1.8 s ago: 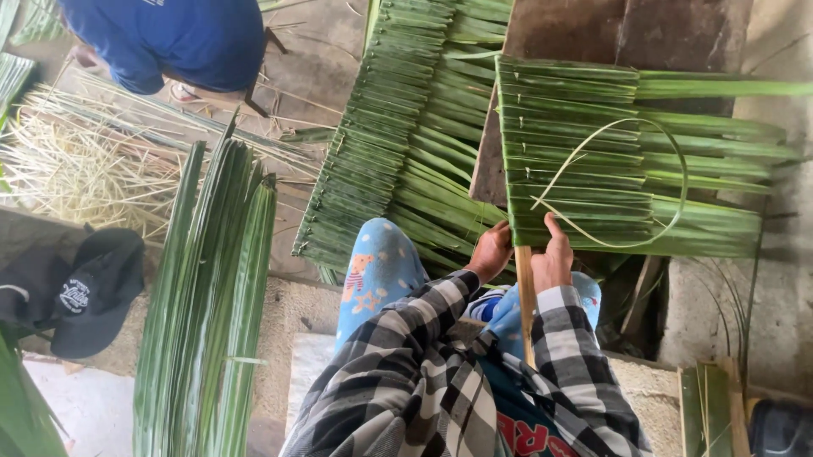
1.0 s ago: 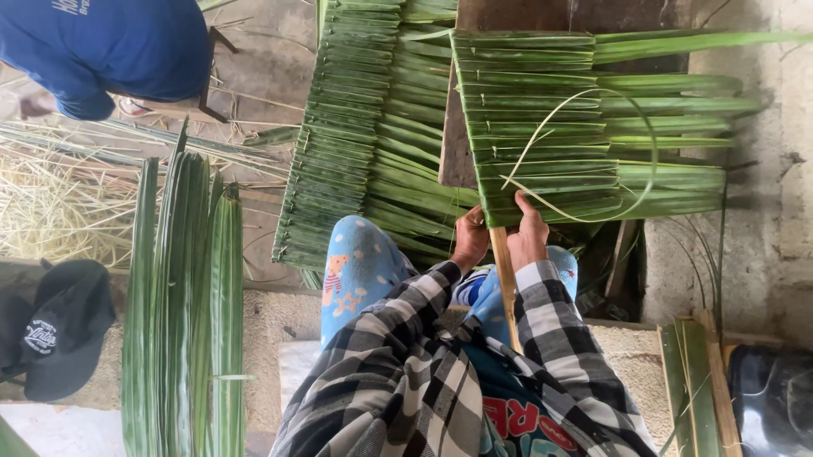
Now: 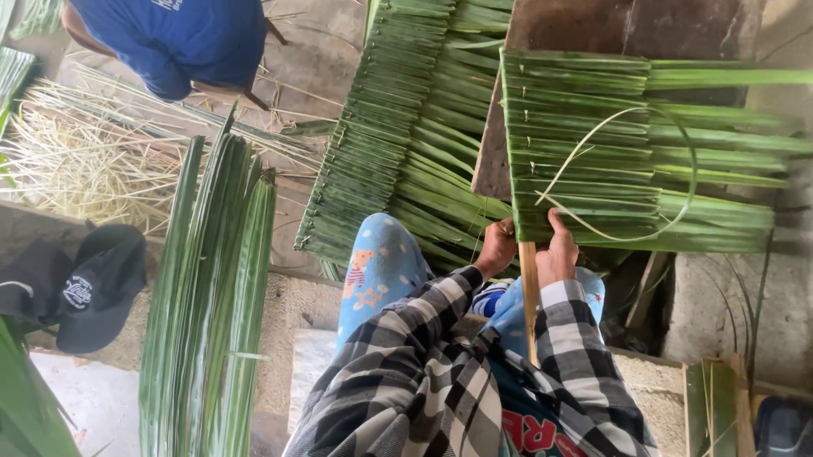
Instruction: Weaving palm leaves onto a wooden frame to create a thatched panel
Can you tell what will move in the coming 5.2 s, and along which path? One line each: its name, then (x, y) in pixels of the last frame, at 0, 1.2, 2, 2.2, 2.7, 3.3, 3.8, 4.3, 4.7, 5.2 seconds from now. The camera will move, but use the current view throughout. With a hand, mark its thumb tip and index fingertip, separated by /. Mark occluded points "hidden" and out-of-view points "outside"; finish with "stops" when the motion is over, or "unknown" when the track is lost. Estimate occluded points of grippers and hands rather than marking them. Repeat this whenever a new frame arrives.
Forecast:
thin pale binding strip: (682, 131) (644, 127) (593, 125) (583, 125) (564, 134) (559, 140) (565, 133) (604, 81) (611, 84) (658, 124)
left hand: (530, 231)/(528, 238) (535, 213)/(530, 215) unknown
right hand: (548, 189)/(561, 224) (548, 204)/(553, 221) (553, 206)/(568, 220) (550, 207)/(563, 222) (546, 200)/(560, 219) stops

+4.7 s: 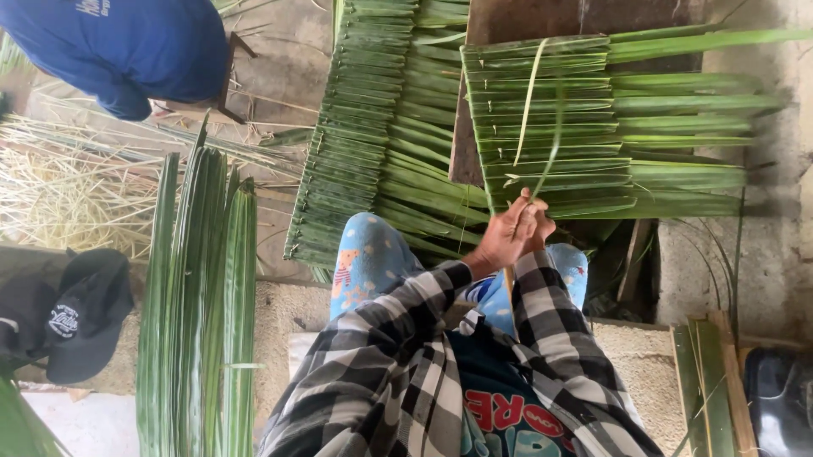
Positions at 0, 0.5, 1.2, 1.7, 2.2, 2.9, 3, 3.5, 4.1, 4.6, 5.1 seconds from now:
palm leaf panel on a wooden stick: (572, 132) (571, 140) (577, 139) (579, 146) (586, 142) (576, 122) (573, 125) (528, 123) stops
thin pale binding strip: (560, 76) (609, 110) (487, 145) stops
left hand: (531, 210)/(545, 204) (560, 276)/(562, 287) (519, 289)/(509, 245) (504, 293)/(508, 303) (536, 299)/(535, 302) (522, 264)/(526, 269) (510, 269)/(513, 267) (427, 286)/(433, 270) (386, 285)/(398, 279) (218, 306)/(213, 298) (184, 329)/(179, 322)
right hand: (529, 190)/(542, 214) (527, 192)/(539, 212) (534, 202)/(525, 225) (605, 401)/(598, 414) outside outside/(556, 448) (561, 455)/(556, 445) (588, 362)/(587, 351) (565, 264)/(560, 267) (565, 259)/(561, 261) (576, 243)/(571, 245)

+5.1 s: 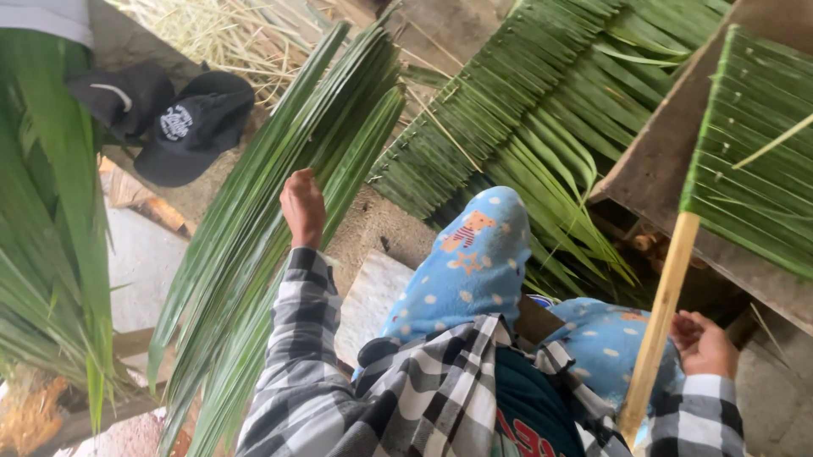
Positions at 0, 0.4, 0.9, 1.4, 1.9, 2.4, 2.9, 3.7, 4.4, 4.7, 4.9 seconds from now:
left hand: (310, 179)/(308, 171) (303, 184)/(302, 181) (321, 180)/(324, 184) (317, 150)/(312, 149) (316, 149)/(313, 147) (314, 148)/(311, 147) (313, 148)/(311, 148) (312, 149)/(312, 151) (364, 235)/(367, 234) (378, 236)/(377, 242) (374, 234)/(374, 235)
right hand: (694, 312)/(685, 311) (707, 318)/(696, 318) (709, 316)/(700, 315) (711, 320)/(704, 319) (705, 315)/(700, 318) (704, 317)/(698, 320) (706, 313)/(699, 317) (707, 313)/(701, 316) (702, 303)/(693, 307) (708, 307)/(700, 309) (709, 309)/(701, 311)

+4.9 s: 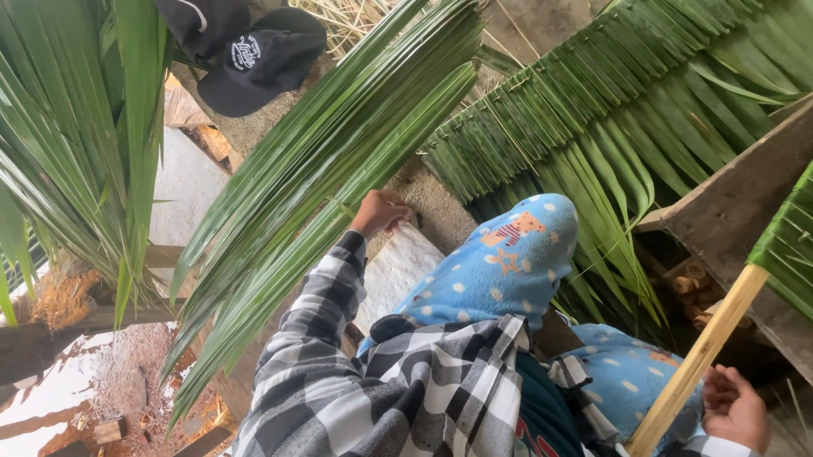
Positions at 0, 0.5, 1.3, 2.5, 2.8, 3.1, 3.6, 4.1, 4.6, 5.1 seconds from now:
light green palm leaf: hidden hidden hidden hidden hidden hidden (300, 151) (282, 166) (338, 197) (336, 192)
left hand: (408, 209)/(407, 209) (401, 172)/(403, 179) (411, 193)/(407, 194) (337, 145)/(338, 148) (330, 130)/(323, 129) (327, 131)/(324, 131) (317, 126)/(315, 131) (297, 127)/(301, 138) (351, 202)/(334, 178) (351, 202)/(341, 192)

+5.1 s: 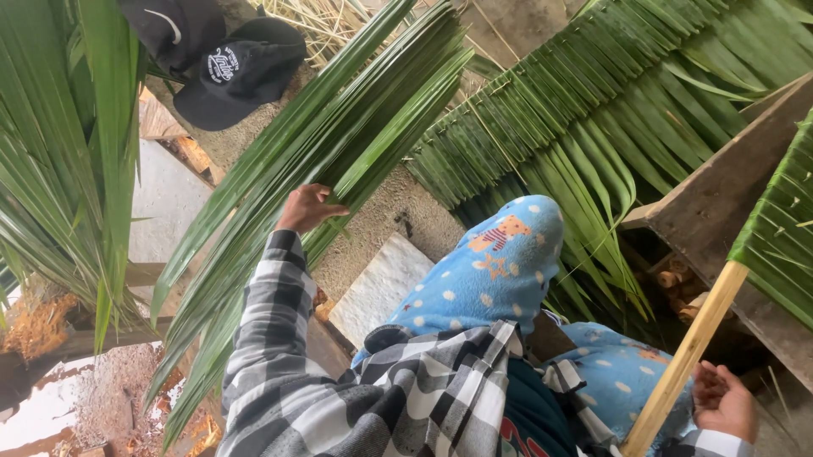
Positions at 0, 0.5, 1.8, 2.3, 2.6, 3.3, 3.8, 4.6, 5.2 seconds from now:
light green palm leaf: (330, 203) (330, 203) (330, 203) (326, 200) (400, 236) (427, 226) (475, 229) (449, 201) (363, 226)
dark green palm leaf: hidden hidden hidden hidden (402, 236) (429, 228) (492, 233) (468, 254) (427, 291)
left hand: (346, 212)/(335, 202) (350, 210)/(332, 191) (343, 189)/(345, 164) (335, 183)/(336, 183) (392, 239)/(390, 220) (422, 246)/(423, 213) (486, 235)/(519, 210) (468, 200)/(477, 176) (391, 205)/(393, 187)
right hand: (721, 363)/(709, 361) (723, 364)/(711, 361) (728, 363)/(715, 362) (729, 366)/(715, 363) (722, 363)/(709, 360) (752, 372)/(743, 365) (616, 276)/(613, 246) (552, 263)/(555, 242) (511, 282)/(511, 265)

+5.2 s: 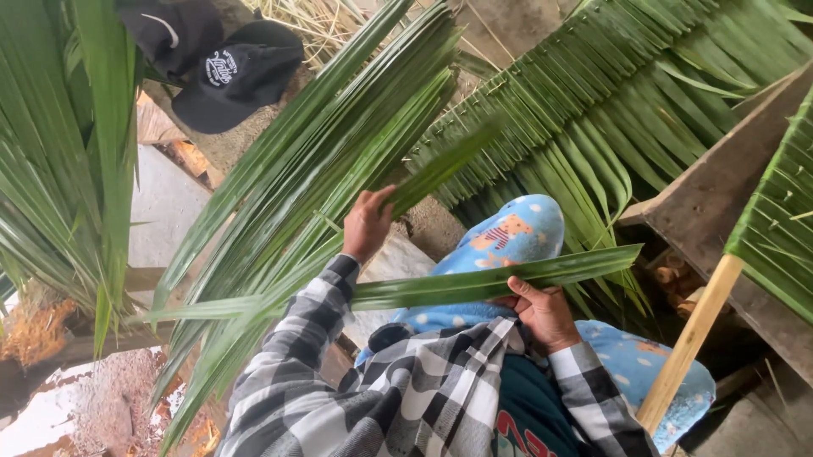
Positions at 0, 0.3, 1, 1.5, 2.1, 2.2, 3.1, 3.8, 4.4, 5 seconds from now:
left hand: (389, 205)/(391, 187) (377, 192)/(379, 173) (342, 153)/(339, 147) (337, 147)/(334, 152) (333, 147)/(329, 149) (331, 143)/(328, 145) (337, 146)/(332, 147) (353, 160)/(341, 144) (353, 154)/(344, 143) (412, 100)/(403, 94)

